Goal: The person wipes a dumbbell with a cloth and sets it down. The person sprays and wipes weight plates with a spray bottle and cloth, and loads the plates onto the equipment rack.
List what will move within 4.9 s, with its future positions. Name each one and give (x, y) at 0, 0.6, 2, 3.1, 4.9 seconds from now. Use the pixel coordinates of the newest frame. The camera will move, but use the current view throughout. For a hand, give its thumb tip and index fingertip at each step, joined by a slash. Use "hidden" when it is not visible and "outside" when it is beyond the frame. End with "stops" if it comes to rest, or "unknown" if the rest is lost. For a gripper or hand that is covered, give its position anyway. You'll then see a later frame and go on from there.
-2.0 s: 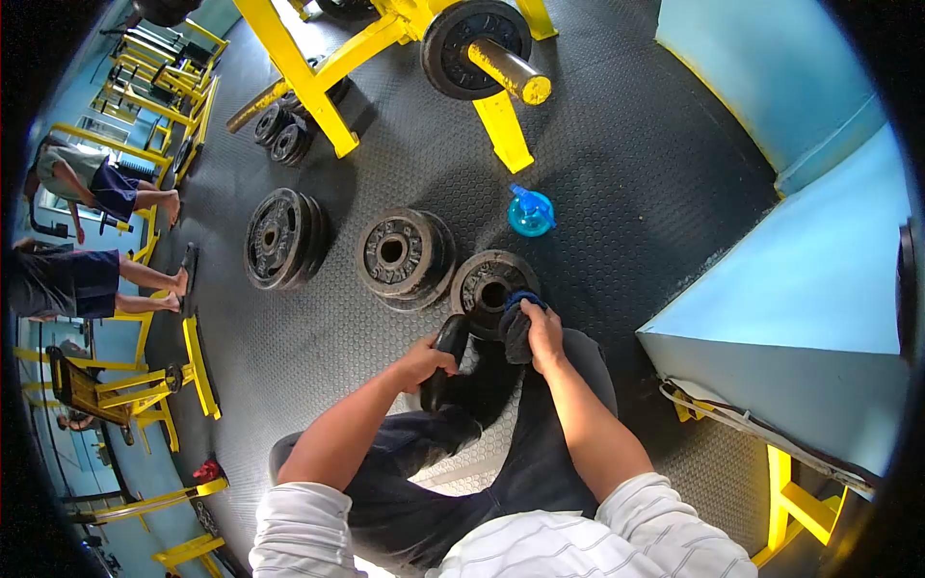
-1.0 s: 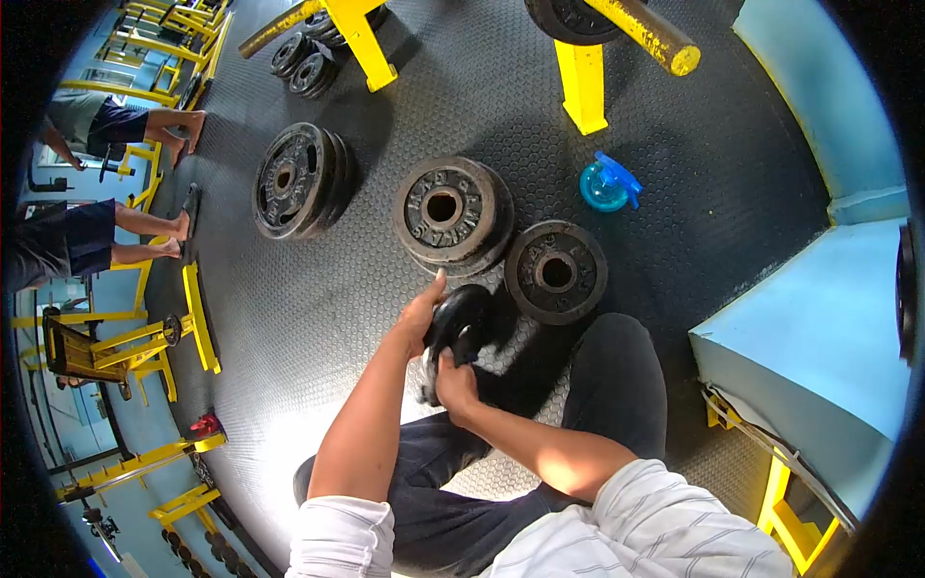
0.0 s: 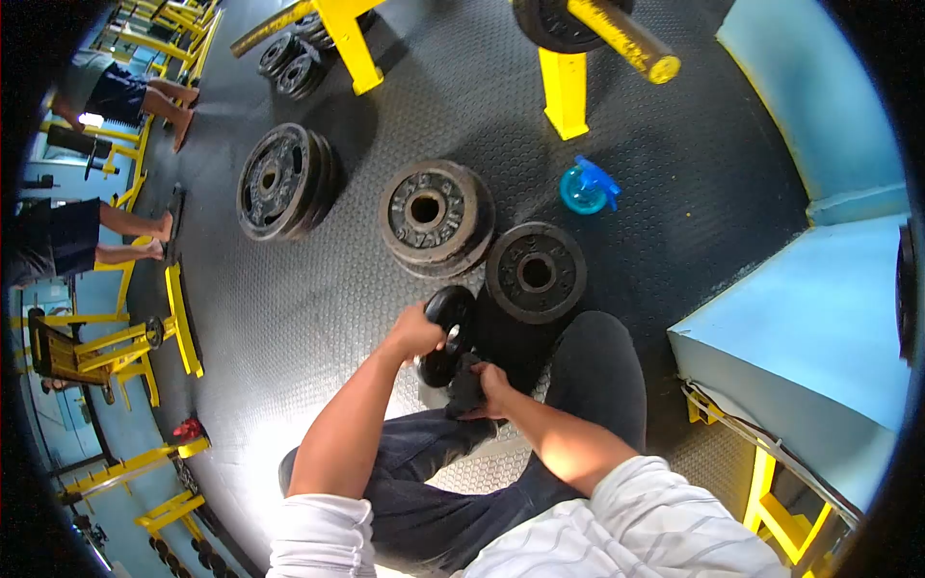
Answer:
small black weight plate: (445, 334) (455, 308) (699, 131) (607, 14) (589, 7)
blue and dark grey cloth: (465, 387) (474, 272) (559, 270) (559, 270) (454, 302)
blue spray bottle: (587, 188) (587, 188) (587, 188) (587, 188) (633, 407)
left hand: (441, 343)/(440, 320) (448, 338)/(447, 318) (736, 100)/(730, 35) outside (488, 314)/(485, 299)
right hand: (473, 364)/(462, 373) (468, 315)/(466, 301) (748, 147)/(705, 133) (653, 32)/(616, 26) (680, 388)/(693, 375)

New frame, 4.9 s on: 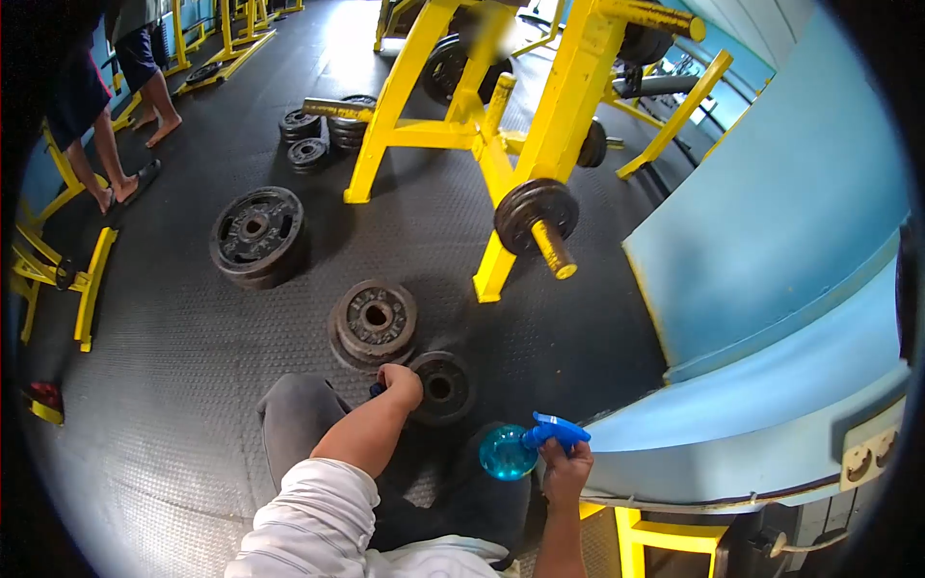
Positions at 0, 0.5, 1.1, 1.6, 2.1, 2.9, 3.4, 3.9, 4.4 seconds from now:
blue and dark grey cloth: (379, 389) (383, 396) (389, 406) (389, 406) hidden hidden hidden (382, 412) (458, 340)
blue spray bottle: (520, 448) (497, 407) (461, 433) (448, 464) (461, 453) (521, 398) stops
left hand: (405, 402)/(402, 393) (468, 447)/(485, 380) (453, 330)/(441, 286) (458, 332)/(465, 325) (456, 342)/(465, 332) (462, 366)/(459, 326) (457, 365)/(445, 338) (432, 368)/(419, 334) (456, 300)/(465, 323)
right hand: (550, 440)/(558, 435) (539, 385)/(542, 363) (450, 415)/(460, 385) (420, 432)/(425, 414) (448, 430)/(456, 418) (519, 387)/(543, 384) (483, 419)/(504, 409) (392, 416)/(393, 409) (453, 361)/(477, 332)

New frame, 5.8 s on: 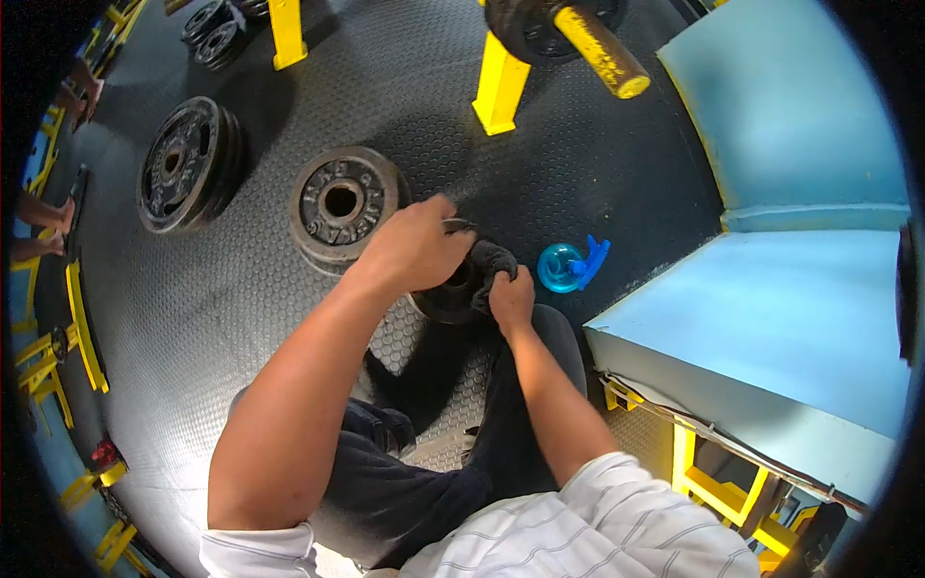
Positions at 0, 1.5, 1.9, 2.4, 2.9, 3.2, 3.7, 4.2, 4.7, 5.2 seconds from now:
small black weight plate: (454, 277) (344, 357) (355, 345) (346, 343) (342, 340) (340, 345) (345, 358) (342, 351) (360, 373) (474, 316)
blue and dark grey cloth: (491, 270) (367, 305) (390, 353) (376, 316) (375, 330) (370, 325) (364, 299) (377, 399) (442, 295) (493, 281)
left hand: (468, 245)/(443, 216) (358, 340)/(368, 342) (368, 310)/(373, 324) (346, 295)/(354, 314) (332, 288)/(346, 307) (347, 285)/(366, 308) (344, 293)/(373, 315) (331, 335)/(349, 315) (394, 405)/(376, 342) (522, 330)/(511, 287)
right hand: (498, 278)/(505, 272) (363, 323)/(372, 296) (382, 354)/(369, 357) (367, 337)/(366, 312) (367, 349)/(364, 338) (371, 352)/(364, 324) (368, 343)/(357, 315) (373, 370)/(340, 376) (435, 301)/(451, 289) (538, 282)/(509, 276)

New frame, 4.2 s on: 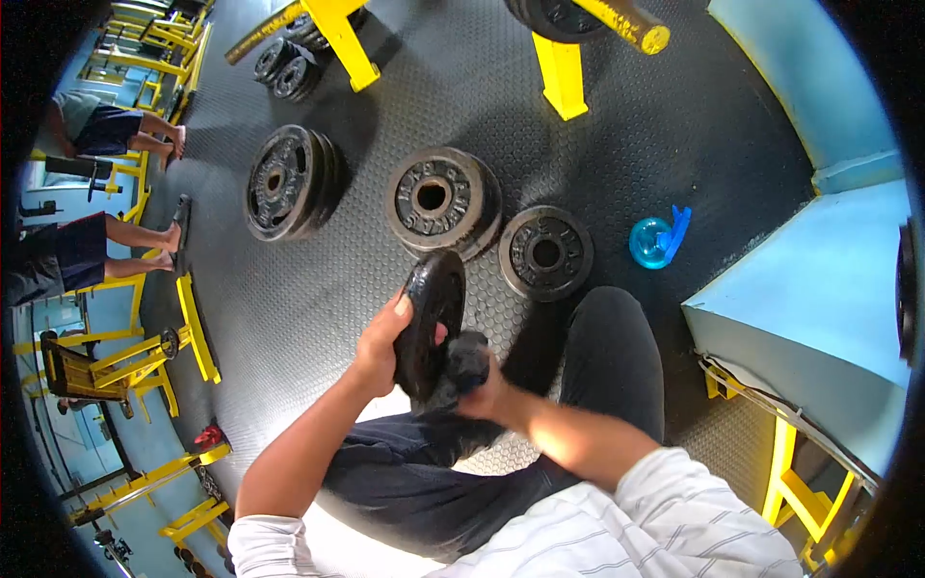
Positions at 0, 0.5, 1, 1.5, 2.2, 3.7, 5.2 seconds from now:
small black weight plate: (431, 324) (454, 348) (560, 287) (680, 63) (625, 24) outside outside
blue and dark grey cloth: (461, 367) (529, 273) (565, 252) (627, 214) (627, 214) (523, 255) (338, 325)
blue spray bottle: (656, 241) (656, 241) (656, 241) (656, 241) (656, 241) (650, 233) (597, 326)
left hand: (410, 301)/(435, 290) (474, 372)/(464, 317) (570, 284)/(563, 247) (700, 14)/outside outside (530, 318)/(531, 262) (384, 287)/(391, 263)
right hand: (461, 343)/(430, 348) (526, 281)/(542, 270) (608, 249)/(585, 248) (724, 77)/(694, 75) (666, 32)/(643, 32) (652, 243)/(670, 232) (576, 291)/(577, 294)

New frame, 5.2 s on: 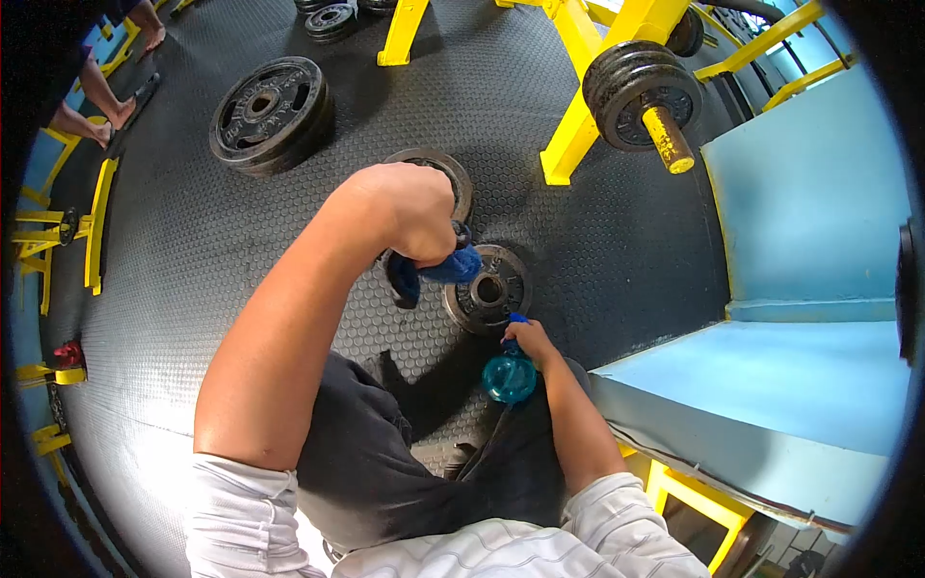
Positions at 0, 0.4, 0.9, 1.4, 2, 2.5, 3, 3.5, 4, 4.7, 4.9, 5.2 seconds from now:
small black weight plate: (487, 289) (487, 289) (487, 289) (487, 289) (487, 289) (487, 289) (487, 289) (487, 289) (494, 281) (518, 362) (467, 333) (470, 339)
blue and dark grey cloth: (434, 266) (454, 226) (583, 248) (548, 256) (454, 307) (511, 236) (469, 314) (573, 300) (583, 306) (689, 317) (529, 363) (490, 479)
blue spray bottle: (510, 370) (528, 323) (572, 291) stops
left hand: (408, 255)/(411, 235) (431, 233)/(438, 221) (556, 271)/(556, 240) (537, 260)/(526, 226) (519, 263)/(518, 221) (491, 259)/(488, 227) (504, 262)/(503, 222) (466, 330)/(473, 295) (479, 339)/(491, 301) (510, 293)/(524, 304) (484, 329)/(493, 328) (482, 314)/(465, 317)
right hand: (508, 332)/(507, 335) (518, 290)/(514, 285) (570, 296)/(609, 270) (509, 295)/(533, 259) (446, 328)/(460, 295) (483, 284)/(495, 254) (449, 333)/(470, 314) (555, 302)/(551, 300) (578, 305)/(565, 299) (514, 340)/(536, 277) (476, 330)/(449, 316) (463, 366)/(425, 369)

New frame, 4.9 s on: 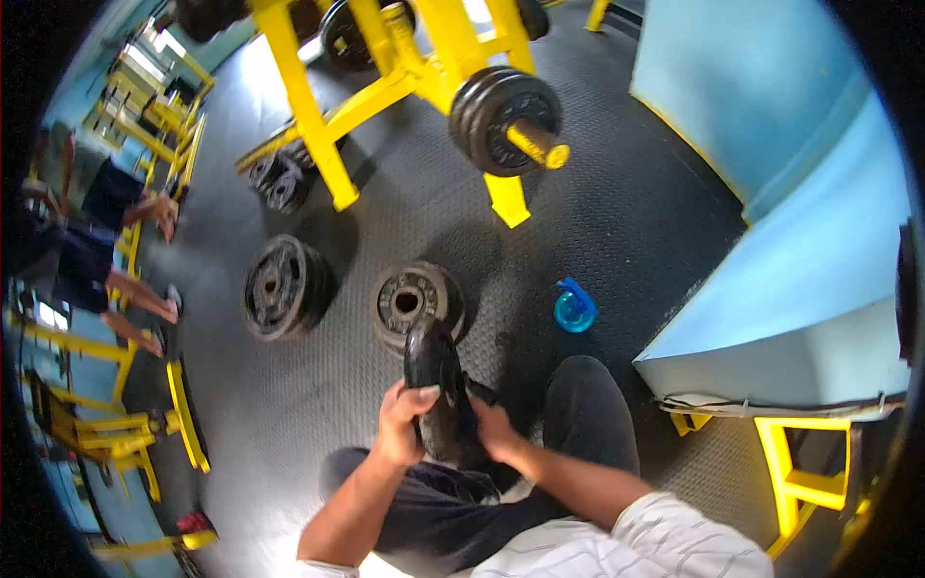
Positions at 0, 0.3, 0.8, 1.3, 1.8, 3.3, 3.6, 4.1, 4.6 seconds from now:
small black weight plate: (438, 393) (423, 401) (399, 434) (402, 415) (406, 422) (596, 180) (603, 139) (569, 131) (545, 118)
blue and dark grey cloth: (480, 396) (445, 473) (401, 350) (456, 377) (510, 390) (548, 323) (565, 241) (533, 216) (500, 220)
left hand: (425, 389)/(448, 383) (434, 377)/(436, 382) (388, 378)/(440, 372) (418, 386)/(438, 392) (443, 405)/(450, 401) (565, 216)/(553, 192) (576, 159)/(565, 142) (548, 131)/(544, 114) (537, 114)/(563, 89)
right hand: (466, 385)/(450, 383) (447, 416)/(419, 427) (422, 417)/(413, 365) (444, 395)/(439, 383) (513, 380)/(513, 368) (580, 263)/(557, 273) (603, 191)/(573, 206) (571, 169)/(533, 189) (541, 170)/(509, 185)

